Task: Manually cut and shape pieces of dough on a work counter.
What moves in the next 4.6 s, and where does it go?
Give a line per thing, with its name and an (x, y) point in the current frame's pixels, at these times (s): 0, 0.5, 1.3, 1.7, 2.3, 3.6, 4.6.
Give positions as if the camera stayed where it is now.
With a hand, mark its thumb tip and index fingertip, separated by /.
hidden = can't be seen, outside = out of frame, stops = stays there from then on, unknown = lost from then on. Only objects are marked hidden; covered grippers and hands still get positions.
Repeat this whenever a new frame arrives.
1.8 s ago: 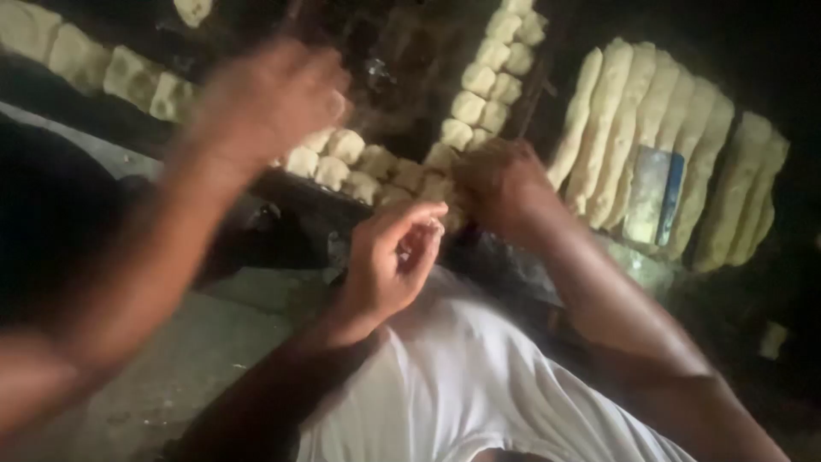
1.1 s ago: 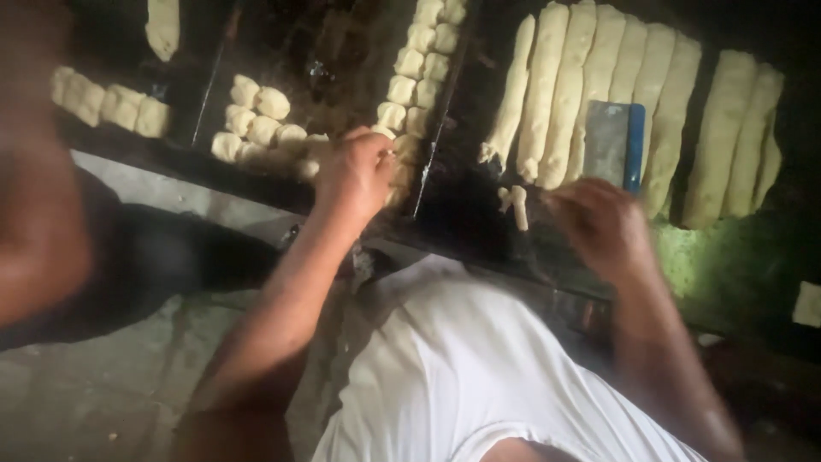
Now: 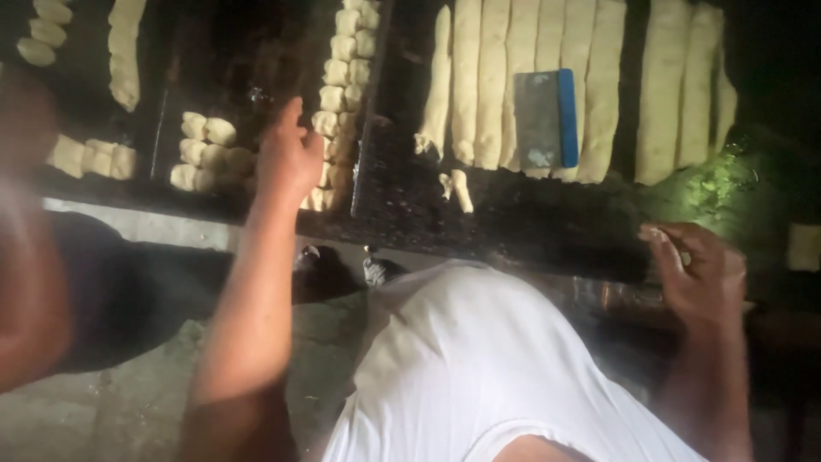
small dough piece: (804, 246) (804, 246) (632, 230) (434, 201) (480, 165) (508, 199) (528, 222)
left hand: (316, 136)/(296, 100) (336, 173)/(309, 165) (520, 243)/(521, 235) (417, 204)/(422, 196) (481, 177)/(482, 158) (509, 192)/(528, 195) (513, 229)/(501, 225)
right hand: (658, 232)/(655, 226) (684, 267)/(683, 252) (642, 240)/(659, 233) (523, 215)/(519, 197) (503, 218)/(500, 203) (501, 227)/(516, 201) (545, 222)/(555, 208)

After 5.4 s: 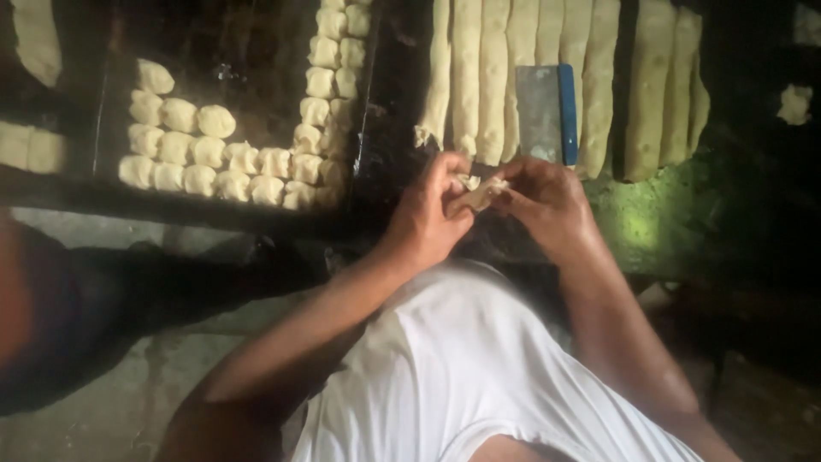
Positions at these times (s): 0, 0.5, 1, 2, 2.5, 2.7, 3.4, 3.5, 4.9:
long dough strip: (599, 85) (599, 85) (599, 85) (599, 85) (599, 85) (599, 85) (599, 85) (599, 85) (575, 232)
small dough piece: (481, 194) (484, 201) (490, 212) (500, 244) (494, 248) (419, 208) hidden hidden (251, 110)
left hand: (470, 207)/(466, 171) (485, 193)/(494, 189) (485, 210)/(483, 203) (386, 204)/(380, 173) (299, 221)/(290, 201) (248, 214)/(233, 189) (260, 181)/(263, 158) (288, 173)/(294, 166) (538, 160)/(566, 145)
right hand: (497, 194)/(495, 182) (502, 225)/(503, 213) (494, 195)/(497, 190) (510, 220)/(510, 205) (496, 258)/(499, 232) (426, 205)/(424, 194) (373, 139)/(357, 127) (436, 164)/(421, 154) (692, 241)/(709, 192)

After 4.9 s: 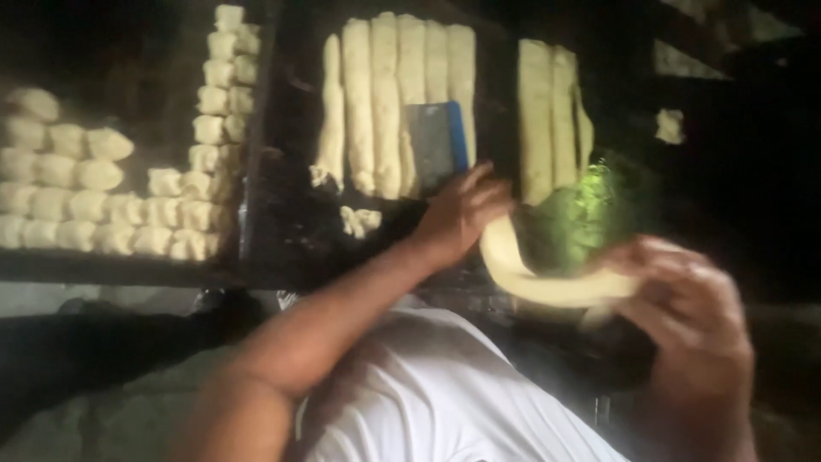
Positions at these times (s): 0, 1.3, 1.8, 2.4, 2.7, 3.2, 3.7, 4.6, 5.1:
long dough strip: (529, 284) (586, 250) (582, 250) (595, 253) (597, 252) (593, 246) (586, 251) (576, 264) (578, 258)
left hand: (486, 213)/(509, 199) (508, 236)/(495, 252) (527, 261)/(514, 239) (524, 258)/(519, 242) (516, 258)/(513, 245) (502, 259)/(497, 247) (493, 263)/(476, 244) (447, 261)/(444, 260) (441, 255)/(438, 227)
right hand: (628, 300)/(633, 257) (715, 249)/(708, 236) (670, 258)/(670, 242) (597, 272)/(610, 247) (576, 268)/(588, 242) (542, 275)/(546, 248) (523, 283)/(527, 251) (459, 305)/(459, 270) (452, 299)/(444, 265)

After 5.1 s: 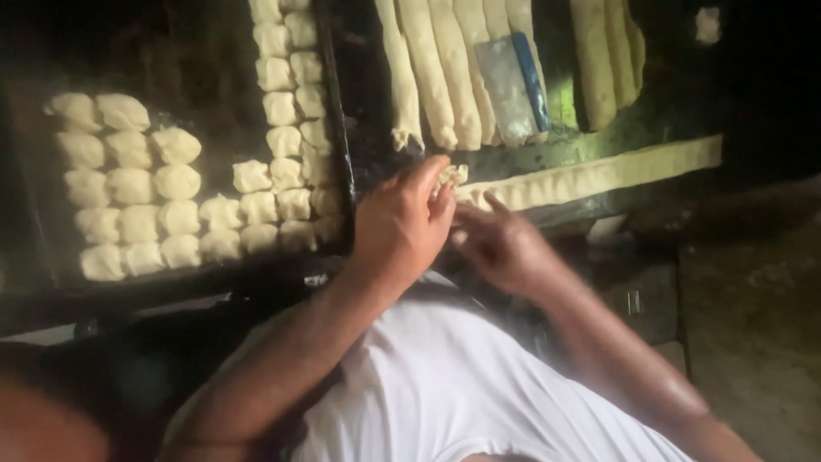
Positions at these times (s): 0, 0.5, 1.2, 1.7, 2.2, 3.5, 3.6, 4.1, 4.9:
blue-handled metal dough scraper: (513, 85) (505, 75) (498, 188) (580, 176) (658, 162) (765, 120) (793, 111) (572, 42) (538, 69)
small dough piece: hidden hidden hidden (464, 193) (464, 193) (464, 193) (464, 193) (459, 211) (453, 184)
left hand: (451, 187)/(445, 157) (457, 196)/(461, 171) (454, 187)/(451, 182) (457, 189)/(458, 174) (474, 192)/(475, 175) (496, 179)/(501, 164) (497, 179)/(504, 159) (477, 212)/(479, 199) (468, 204)/(474, 181)
right hand: (465, 235)/(453, 202) (503, 77)/(534, 28) (509, 203)/(529, 162) (585, 166)/(602, 130) (654, 143)/(665, 125) (780, 104)/(793, 106) (802, 93)/(809, 92) (586, 97)/(587, 57) (471, 169)/(465, 157)

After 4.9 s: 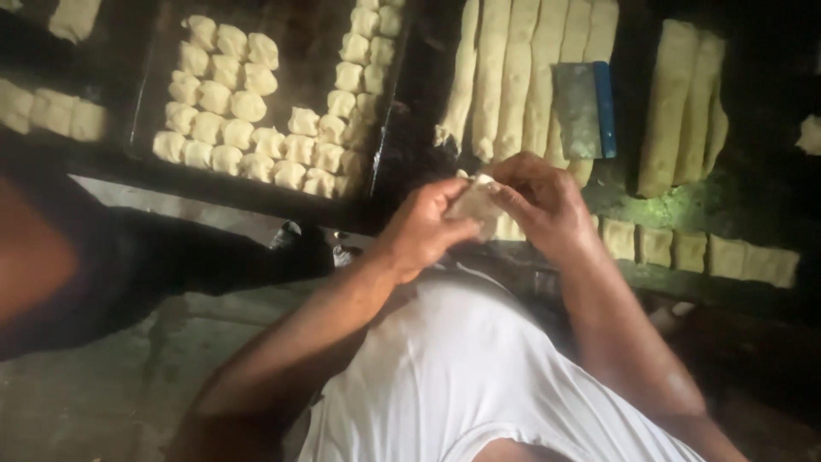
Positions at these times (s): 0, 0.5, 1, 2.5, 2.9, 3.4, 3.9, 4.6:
small dough piece: (475, 205) (479, 214) (511, 211) (459, 172) (470, 187) (462, 212) (434, 203) (277, 140)
left hand: (479, 220)/(491, 202) (473, 201)/(486, 197) (498, 227)/(493, 202) (470, 185)/(469, 161) (480, 203)/(489, 187) (459, 185)/(455, 155) (320, 179)/(320, 156) (268, 240)/(254, 218)
right hand: (492, 192)/(490, 180) (493, 238)/(495, 229) (521, 217)/(519, 199) (500, 212)/(502, 195) (490, 215)/(491, 208) (478, 210)/(473, 194) (447, 205)/(460, 178) (302, 132)/(309, 127)

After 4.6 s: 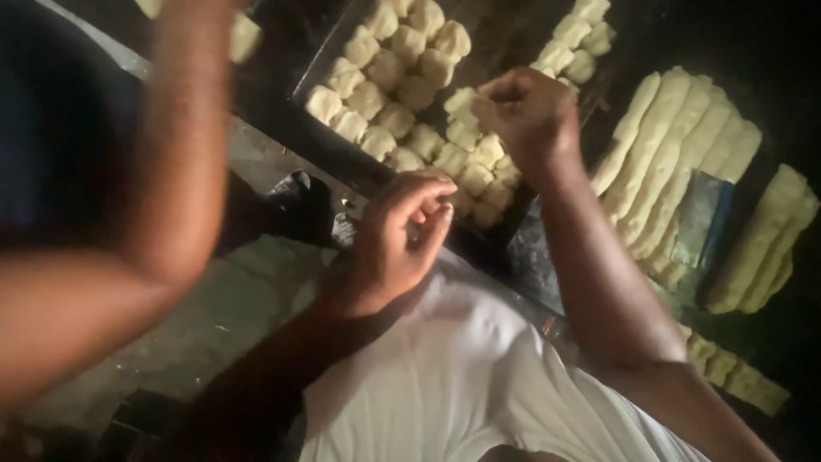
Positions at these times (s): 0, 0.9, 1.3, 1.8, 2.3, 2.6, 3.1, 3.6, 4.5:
small dough piece: (463, 104) (442, 94) stops
small dough piece: (593, 274) (593, 274) (589, 276) (528, 199) (536, 198) (576, 230) (587, 253) (646, 257) (525, 187)
left hand: (446, 206)/(449, 182) (479, 205)/(486, 191) (570, 248)/(580, 228) (531, 203)/(536, 196) (544, 215)/(556, 184) (602, 263)/(609, 241) (610, 240)/(617, 253) (645, 285)/(626, 280) (549, 210)/(549, 168)
right hand: (480, 104)/(486, 102) (644, 211)/(642, 207) (614, 281)/(629, 274) (587, 215)/(582, 201) (582, 284)/(575, 274) (608, 229)/(624, 222) (586, 273)/(619, 253) (678, 284)/(671, 238) (601, 230)/(594, 221)

